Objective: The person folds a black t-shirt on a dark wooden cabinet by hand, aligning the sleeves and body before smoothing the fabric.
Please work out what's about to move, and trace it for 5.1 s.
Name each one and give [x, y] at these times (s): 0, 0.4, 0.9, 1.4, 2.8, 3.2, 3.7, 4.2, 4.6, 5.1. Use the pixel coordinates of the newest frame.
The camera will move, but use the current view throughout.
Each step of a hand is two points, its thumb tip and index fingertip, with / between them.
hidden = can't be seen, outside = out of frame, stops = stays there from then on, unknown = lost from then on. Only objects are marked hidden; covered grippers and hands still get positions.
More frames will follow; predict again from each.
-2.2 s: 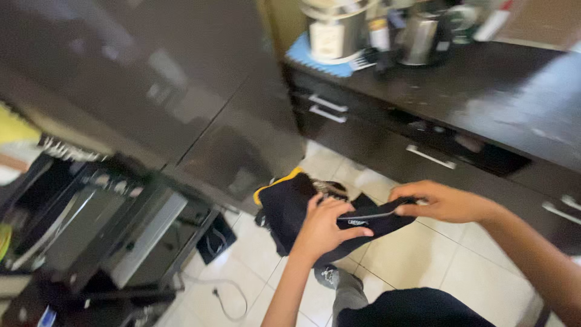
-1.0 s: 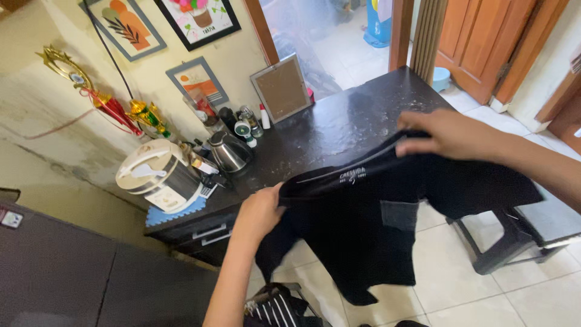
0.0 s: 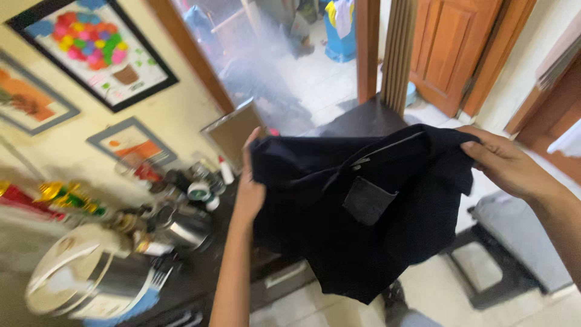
black t-shirt: [359, 204] [414, 70] [338, 115] [325, 156] [350, 174] [352, 164] [327, 68] [357, 156] [364, 168] [360, 158]
left hand: [262, 157]/[256, 132] [348, 31]/[343, 2] [276, 108]/[283, 98] [260, 214]/[256, 212] [282, 247]/[283, 257] [268, 208]/[265, 218] [210, 115]/[213, 119] [284, 221]/[285, 231] [294, 241]/[293, 250] [314, 213]/[303, 204]
right hand: [465, 144]/[445, 140] [526, 35]/[519, 17] [346, 147]/[334, 143] [296, 214]/[287, 211] [440, 159]/[444, 166] [432, 135]/[428, 145] [436, 32]/[424, 41] [446, 129]/[446, 137] [459, 161]/[472, 166] [368, 185]/[363, 171]

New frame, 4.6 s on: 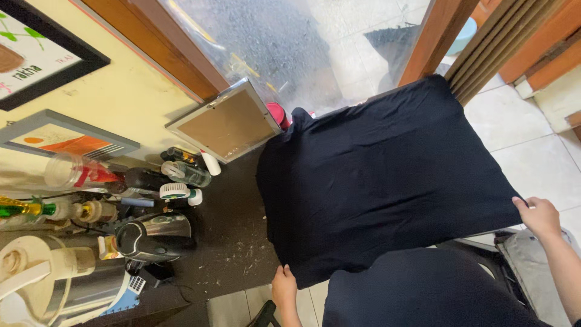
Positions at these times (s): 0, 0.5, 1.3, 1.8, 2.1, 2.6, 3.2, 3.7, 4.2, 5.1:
black t-shirt: [381, 177] [381, 175] [383, 173] [385, 175] [385, 170] [381, 169] [382, 167] [384, 161] [384, 159] [379, 159]
left hand: [284, 263]/[282, 267] [311, 237]/[298, 222] [309, 237]/[294, 220] [304, 233]/[293, 217] [311, 222]/[300, 207] [342, 200]/[334, 184] stops
right hand: [508, 193]/[521, 201] [385, 219]/[382, 196] [425, 203]/[438, 179] [366, 229]/[362, 208] [450, 193]/[463, 172] [372, 225]/[367, 201] [404, 179]/[409, 154] [402, 166]/[395, 145] [399, 149]/[402, 125] [409, 129]/[418, 105]

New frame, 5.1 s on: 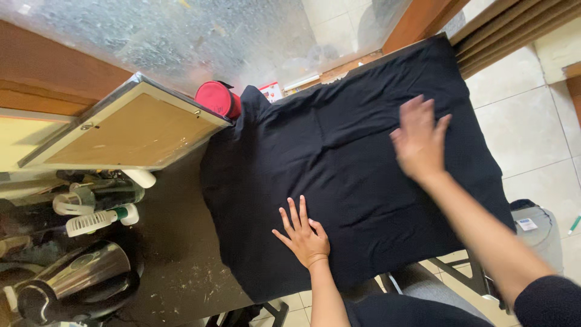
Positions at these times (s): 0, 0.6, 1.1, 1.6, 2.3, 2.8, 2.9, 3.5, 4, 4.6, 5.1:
black t-shirt: [354, 173] [349, 181] [353, 199] [356, 204] [353, 215] [355, 203] [360, 210] [368, 229] [370, 238] [349, 198] [344, 207]
left hand: [310, 222]/[300, 197] [305, 224]/[296, 199] [303, 250]/[298, 228] [259, 296]/[256, 276] [259, 314]/[243, 302] [268, 309]/[260, 305] [274, 317]/[271, 314] outside outside [205, 263]/[219, 244] [288, 258]/[290, 243]
right hand: [394, 133]/[409, 102] [401, 214]/[397, 189] [366, 242]/[373, 216] [409, 268]/[412, 242] [493, 237]/[526, 218] [493, 245]/[496, 235] [500, 248]/[496, 239] [520, 266]/[526, 246] [553, 230]/[533, 221] [494, 169]/[483, 160] [340, 242]/[340, 216]

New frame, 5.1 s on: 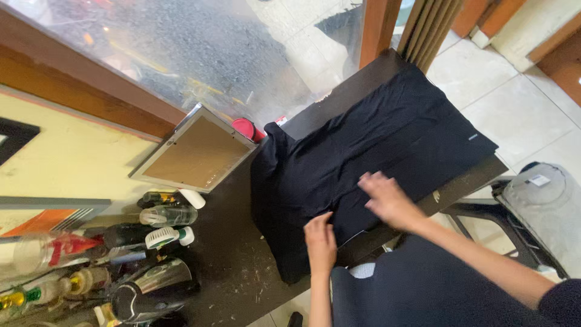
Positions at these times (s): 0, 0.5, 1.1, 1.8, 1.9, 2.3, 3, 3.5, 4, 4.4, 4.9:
black t-shirt: [363, 173] [361, 170] [364, 170] [358, 171] [360, 170] [363, 176] [364, 174] [367, 172] [363, 177] [362, 183] [358, 186]
left hand: [330, 227]/[329, 215] [340, 231]/[334, 212] [341, 232]/[336, 212] [350, 224]/[333, 213] [355, 223]/[336, 212] [359, 234]/[341, 221] [401, 213]/[367, 204] [399, 211]/[367, 202] [368, 237]/[346, 232] [325, 269]/[305, 265] [283, 283]/[276, 288]
right hand: [369, 204]/[362, 180] [400, 190]/[392, 168] [359, 228]/[347, 208] [452, 146]/[449, 128] [454, 136]/[454, 117] [457, 137]/[457, 123] [439, 106]/[447, 103] [435, 190]/[411, 181] [446, 171]/[425, 160] [449, 179]/[422, 167] [415, 187]/[403, 168]

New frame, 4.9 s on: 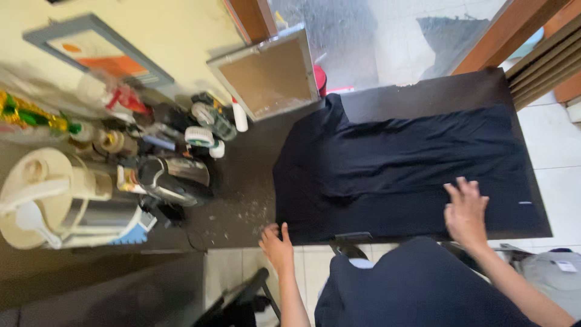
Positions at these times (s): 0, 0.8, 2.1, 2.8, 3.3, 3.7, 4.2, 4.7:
left hand: [285, 225]/[275, 226] [286, 226]/[278, 225] [293, 213]/[310, 208] [283, 215]/[306, 214] [307, 219]/[295, 208] [295, 213]/[282, 195] [334, 220]/[332, 197] [334, 223]/[332, 193]
right hand: [451, 205]/[451, 183] [386, 210]/[388, 188] [326, 207]/[325, 200] [342, 223]/[340, 218] [357, 226]/[349, 219] [362, 224]/[351, 208] [436, 205]/[442, 182] [369, 214]/[369, 192]

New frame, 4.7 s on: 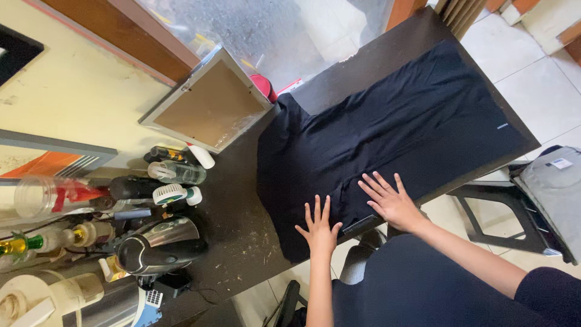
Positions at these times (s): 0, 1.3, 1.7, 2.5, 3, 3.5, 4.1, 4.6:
left hand: [342, 226]/[328, 197] [333, 226]/[328, 196] [340, 189]/[326, 179] [383, 168]/[349, 132] [384, 168]/[351, 131] [384, 166]/[350, 132] [375, 180]/[359, 162] [310, 200]/[297, 189]
right hand: [370, 203]/[362, 182] [474, 135]/[467, 110] [475, 99]/[471, 81] [437, 89]/[433, 62] [388, 150]/[373, 132] [436, 98]/[427, 77] [420, 153]/[406, 134] [417, 133]/[415, 108]

